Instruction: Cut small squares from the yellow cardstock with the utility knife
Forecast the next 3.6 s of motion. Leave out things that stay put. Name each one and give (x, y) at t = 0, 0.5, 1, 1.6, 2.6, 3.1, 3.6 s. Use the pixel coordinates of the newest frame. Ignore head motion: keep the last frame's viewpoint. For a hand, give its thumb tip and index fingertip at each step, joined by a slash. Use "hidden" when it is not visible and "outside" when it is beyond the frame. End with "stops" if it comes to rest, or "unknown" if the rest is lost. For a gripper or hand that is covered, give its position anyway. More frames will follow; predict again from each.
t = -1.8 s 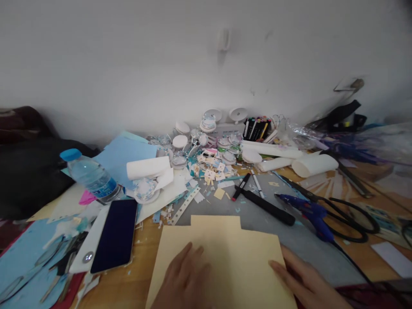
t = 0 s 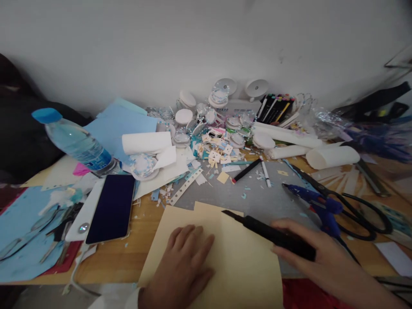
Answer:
yellow cardstock sheet: (216, 256) (214, 250) (212, 250) (212, 250) (216, 254) (228, 263) (231, 265)
black utility knife: (274, 234) (236, 218) (252, 238) (230, 215) (270, 207) (271, 225) (272, 245)
left hand: (206, 267)/(213, 238) (209, 266)/(206, 230) (198, 249)/(204, 230) (199, 246)/(202, 231) (203, 287)/(212, 237) (226, 294)/(226, 242) (235, 298)/(225, 242)
right hand: (274, 242)/(269, 233) (250, 230)/(229, 212) (281, 257)/(244, 236) (250, 234)/(222, 213) (277, 222)/(271, 203) unknown

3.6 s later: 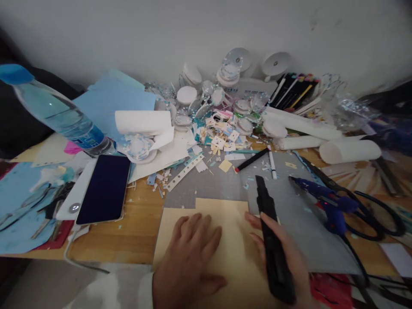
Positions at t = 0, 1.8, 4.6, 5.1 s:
left hand: (227, 286)/(222, 231) (212, 239)/(219, 218) (212, 238)/(219, 217) (223, 251)/(219, 216)

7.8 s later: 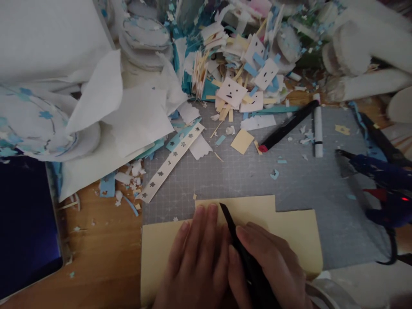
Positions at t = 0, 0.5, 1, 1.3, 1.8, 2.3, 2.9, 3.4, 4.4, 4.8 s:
black utility knife: (252, 270) (253, 274) (254, 275) (253, 276) (253, 277) (253, 280) (254, 289) (253, 290) (290, 285) (306, 284)
left hand: (227, 257)/(226, 226) (228, 264)/(226, 225) (223, 272)/(225, 236) (225, 275)/(224, 234) (223, 272)/(222, 234) (225, 273)/(223, 235) (228, 274)/(223, 234) (226, 272)/(223, 231) (233, 281)/(225, 242) (237, 293)/(228, 246)
right hand: (238, 245)/(228, 247) (235, 246)/(229, 249) (233, 243)/(225, 247) (238, 250)/(228, 243) (239, 255)/(227, 249) (238, 257)/(227, 250) (235, 265)/(228, 258) (239, 263)/(233, 267) unknown

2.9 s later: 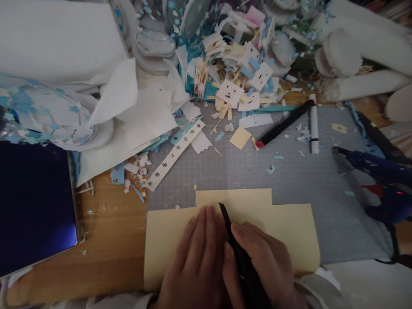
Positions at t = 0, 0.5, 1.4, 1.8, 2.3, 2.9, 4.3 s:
black utility knife: (246, 266) (246, 269) (281, 267) (296, 266) (284, 261) (270, 256) (283, 257)
left hand: (224, 256)/(221, 223) (222, 254)/(221, 219) (229, 266)/(223, 230) (233, 279)/(225, 234) (231, 271)/(223, 228) (232, 270)/(223, 227) (234, 263)/(223, 217)
right hand: (230, 246)/(223, 240) (234, 246)/(228, 249) unknown

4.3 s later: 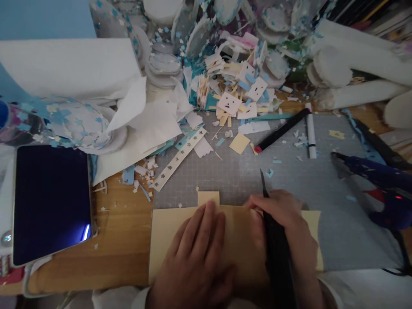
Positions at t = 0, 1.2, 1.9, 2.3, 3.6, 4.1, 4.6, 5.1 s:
black utility knife: (277, 253) (254, 270) (255, 265) (254, 263) (297, 218) (288, 215) (314, 221) (340, 226)
left hand: (234, 264)/(223, 218) (216, 258)/(223, 235) (219, 251)/(215, 212) (220, 251)/(215, 213) (211, 256)/(211, 226) (210, 254)/(211, 225) (235, 246)/(225, 210) (236, 240)/(232, 208)
right hand: (251, 205)/(241, 204) (233, 230)/(214, 219) (233, 228)/(216, 216) (233, 229)/(216, 216) (255, 221)/(248, 192) (262, 215)/(243, 203) unknown

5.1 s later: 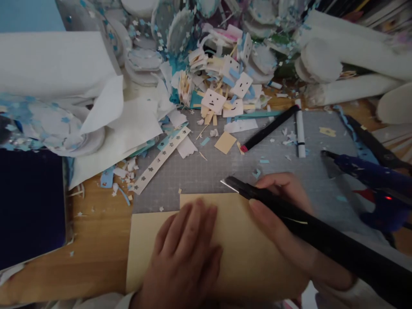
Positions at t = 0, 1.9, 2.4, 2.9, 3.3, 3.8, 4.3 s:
black utility knife: (319, 234) hidden hidden hidden (267, 249) (271, 254) (289, 246)
left hand: (218, 245)/(216, 212) (215, 241)/(211, 209) (215, 242)/(213, 203) (213, 242)/(211, 206) (215, 243)/(211, 210) (217, 240)/(213, 209) (215, 241)/(215, 209)

